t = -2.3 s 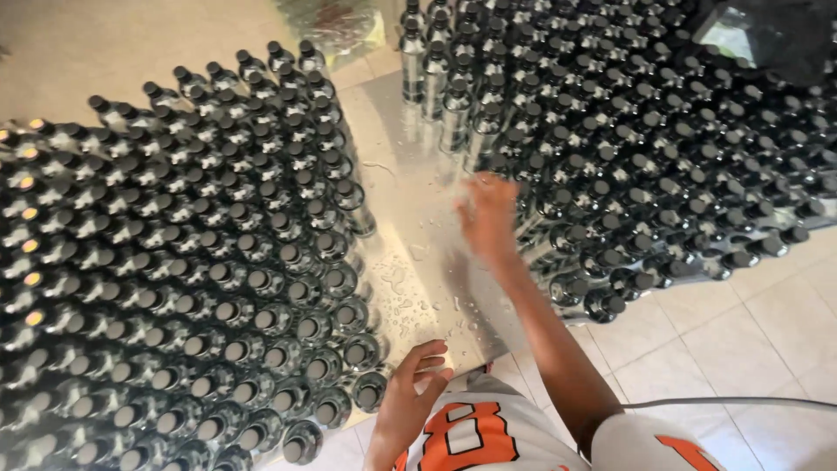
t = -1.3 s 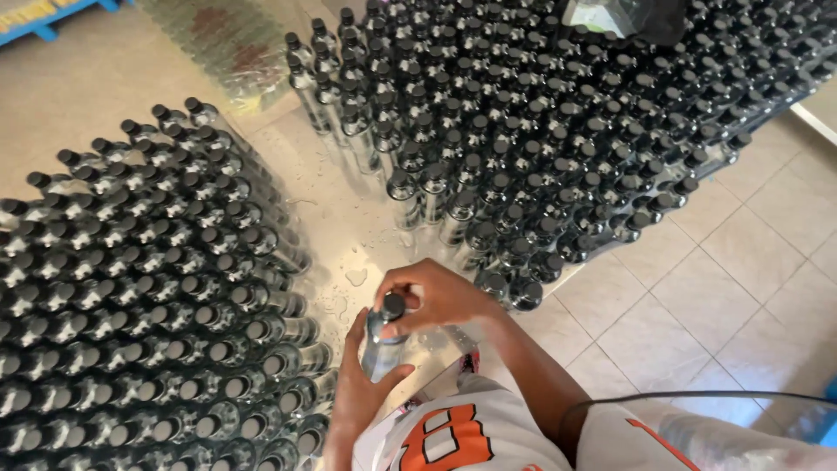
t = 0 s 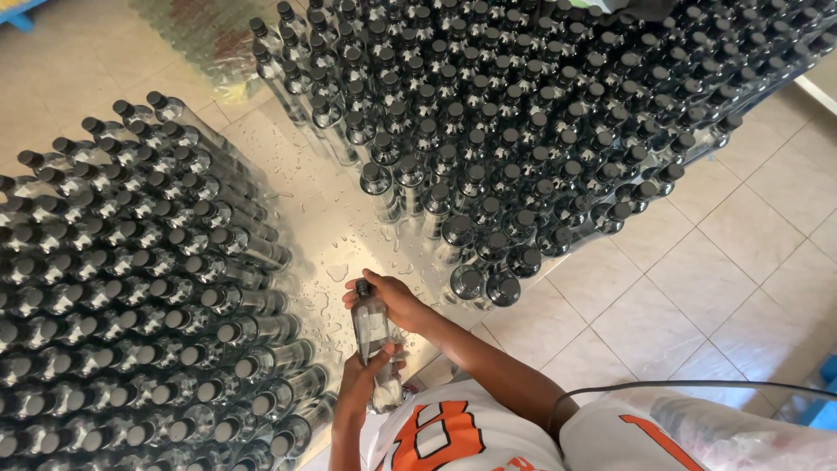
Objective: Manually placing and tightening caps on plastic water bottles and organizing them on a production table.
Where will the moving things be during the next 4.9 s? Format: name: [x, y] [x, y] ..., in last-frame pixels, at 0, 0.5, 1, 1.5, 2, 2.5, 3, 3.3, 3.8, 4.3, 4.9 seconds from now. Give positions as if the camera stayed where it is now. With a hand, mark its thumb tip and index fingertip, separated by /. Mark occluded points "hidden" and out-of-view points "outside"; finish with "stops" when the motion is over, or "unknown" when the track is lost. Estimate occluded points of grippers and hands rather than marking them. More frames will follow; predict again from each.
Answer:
clear water bottle with black cap: [374, 338] [355, 343] [349, 359] [358, 336] [364, 359] [364, 363] [369, 367] [367, 371] [362, 374] [358, 378] [372, 362]
left hand: [392, 345]/[395, 340] [388, 356]/[381, 342] [376, 366]/[381, 344] [390, 350]/[377, 345] [390, 367]/[392, 351] [388, 370]/[394, 358] [389, 371]/[399, 362] [387, 373]/[399, 364] [373, 379]/[394, 369] [375, 385]/[393, 376] [400, 369]/[387, 363]
right hand: [363, 272]/[346, 287] [345, 270]/[322, 291] [345, 278]/[319, 288] [339, 293]/[350, 284] [353, 286]/[331, 294] [361, 272]/[329, 288] [355, 290]/[352, 303] [354, 292]/[339, 303] [353, 288]/[348, 305] [355, 285]/[323, 303] [366, 290]/[363, 305]

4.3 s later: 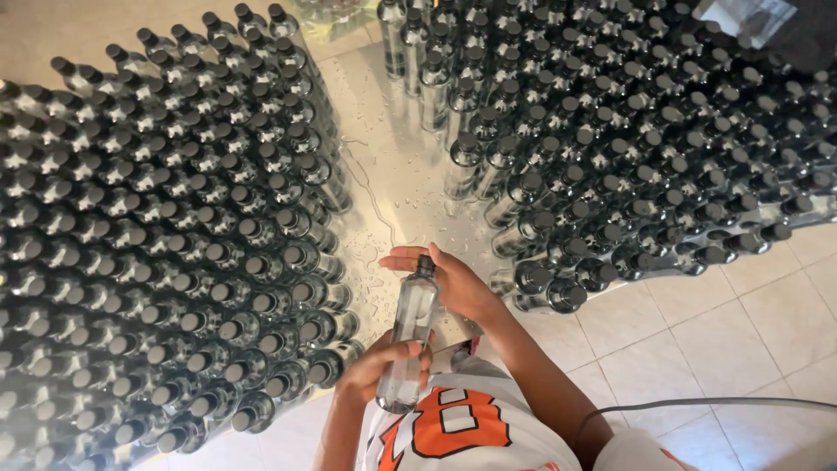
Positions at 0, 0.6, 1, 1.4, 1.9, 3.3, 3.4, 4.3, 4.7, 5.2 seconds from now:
clear water bottle with black cap: [411, 335] [414, 325] [414, 307] [387, 274] [323, 213] [337, 209] stops
clear water bottle with black cap: [463, 165] [463, 165] [463, 165] [463, 165] [463, 165] [455, 194] [451, 203] [412, 298] [420, 318] [423, 313]
left hand: [418, 347]/[433, 344] [437, 340]/[421, 331] [420, 330]/[404, 306] [410, 301]/[362, 270] [401, 330]/[374, 299] [416, 323]/[404, 296] [415, 316]/[404, 288] [437, 314]/[420, 300] [449, 313]/[437, 312] [454, 311]/[443, 310]
right hand: [433, 246]/[390, 254] [427, 255]/[418, 269] [442, 254]/[431, 259] [377, 268]/[376, 250] [306, 204]/[316, 179] [440, 180]/[451, 177] [440, 198]/[447, 191] [414, 266]/[413, 264] [430, 261]/[421, 254] [443, 247]/[423, 251]

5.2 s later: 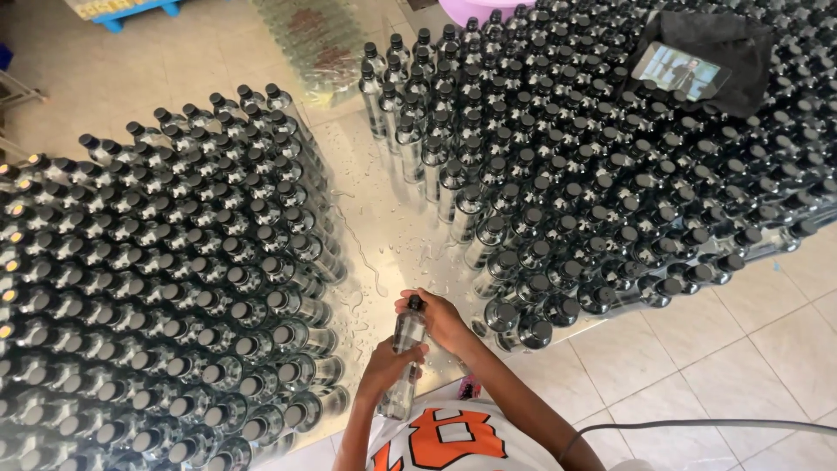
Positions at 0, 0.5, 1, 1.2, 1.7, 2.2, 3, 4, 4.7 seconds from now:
clear water bottle with black cap: [404, 356] [402, 357] [392, 347] [387, 348] [398, 358] [400, 359] [402, 359] [402, 370] [404, 372]
left hand: [428, 350]/[419, 350] [424, 347]/[416, 349] [417, 344]/[406, 333] [409, 344]/[398, 334] [423, 356]/[414, 348] [425, 352]/[419, 340] [425, 348]/[417, 347] [427, 359]/[427, 364] [430, 362]/[425, 365]
right hand: [419, 290]/[402, 294] [413, 290]/[398, 293] [402, 281]/[381, 285] [406, 297]/[407, 287] [400, 297]/[376, 295] [401, 295]/[388, 294] [406, 286]/[397, 300] [418, 296]/[397, 301] [418, 299]/[411, 311]

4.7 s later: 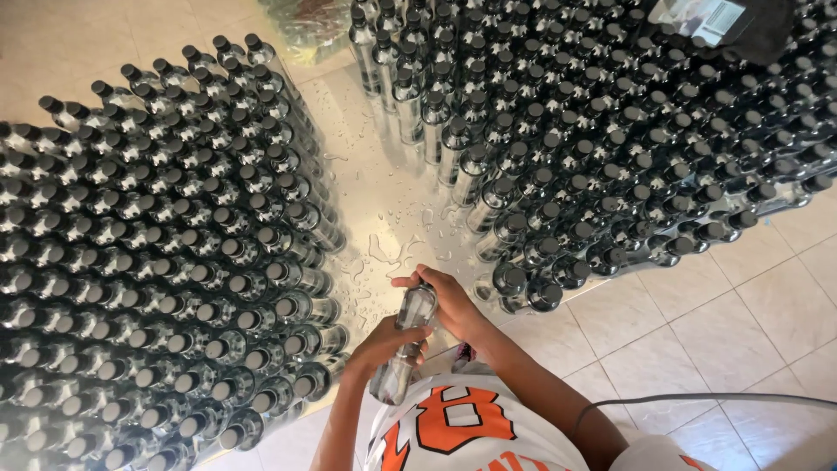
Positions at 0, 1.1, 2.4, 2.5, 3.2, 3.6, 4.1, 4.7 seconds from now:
clear water bottle with black cap: [407, 340] [367, 287] [323, 254] stops
clear water bottle with black cap: [504, 281] [504, 281] [512, 281] [512, 281] [450, 318] [401, 319] [405, 327] [408, 322]
left hand: [434, 329]/[428, 332] [388, 289]/[349, 276] [377, 293]/[362, 276] [396, 293]/[380, 269] [465, 347]/[449, 277] [425, 327]/[413, 303] [426, 318]/[418, 318] [427, 311]/[420, 313]
right hand: [419, 267]/[412, 279] [353, 285]/[360, 260] [440, 282]/[448, 259] [479, 292]/[488, 259] [447, 325]/[447, 310] [402, 264]/[396, 267] [405, 257]/[391, 265] [423, 249]/[401, 256]

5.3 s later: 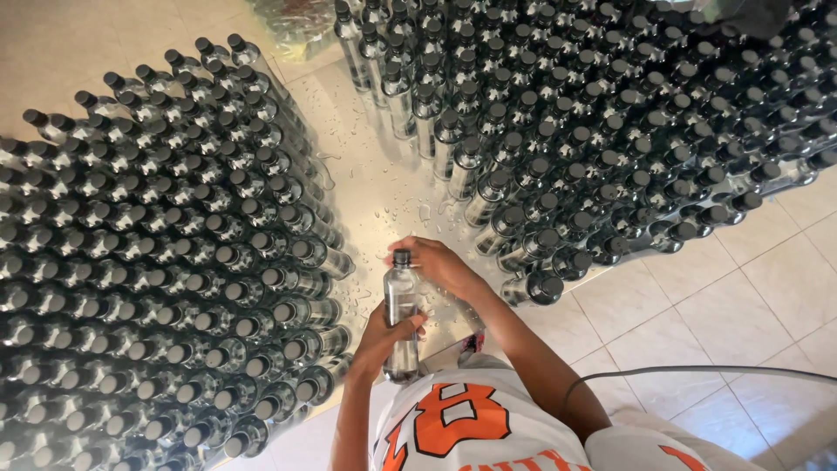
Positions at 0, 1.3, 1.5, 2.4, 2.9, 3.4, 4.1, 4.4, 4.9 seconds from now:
clear water bottle with black cap: [402, 317] [402, 327] [402, 331] [401, 339] [403, 340] [407, 346] [417, 322] [419, 320] [404, 292]
left hand: [422, 317]/[415, 307] [418, 322]/[424, 320] [417, 325]/[424, 326] [413, 327]/[416, 327] [418, 340]/[422, 339] [422, 344]/[425, 341] [421, 325]/[410, 308] [416, 318]/[413, 301] [415, 312]/[384, 284]
right hand: [406, 240]/[388, 246] [419, 243]/[385, 251] [412, 252]/[384, 260] [411, 254]/[393, 268] [421, 253]/[387, 265] [417, 268]/[407, 280] [440, 270]/[431, 274] [450, 273]/[445, 280] [391, 283]/[399, 266]

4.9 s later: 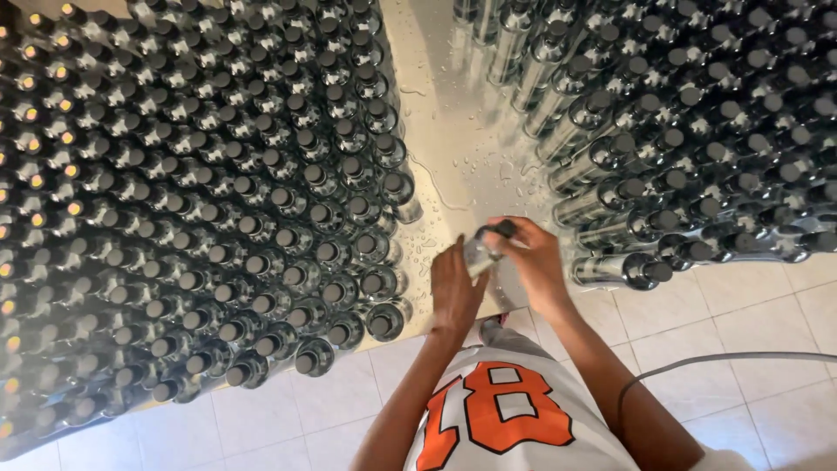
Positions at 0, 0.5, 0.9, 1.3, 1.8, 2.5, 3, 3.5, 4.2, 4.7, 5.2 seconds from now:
clear water bottle with black cap: [481, 251] [412, 232] [407, 221] stops
clear water bottle with black cap: outside outside outside outside outside [479, 207] [486, 275] [484, 274] [484, 268] [494, 281] [485, 266]
left hand: [486, 274]/[461, 239] [456, 272]/[442, 247] [433, 259]/[419, 240] [465, 280]/[460, 261] [470, 302]/[480, 294] [486, 269]/[455, 216] [523, 275]/[508, 261] [518, 271]/[510, 266] [522, 278]/[504, 261] [524, 292]/[516, 273] [516, 278]/[489, 257]
right hand: [482, 239]/[491, 223] [394, 237]/[400, 210] [443, 194]/[448, 172] outside outside [474, 174]/[475, 173] [509, 206]/[493, 215] [510, 206]/[490, 209] [500, 214]/[499, 201] [530, 210]/[496, 213] [508, 205]/[502, 207]

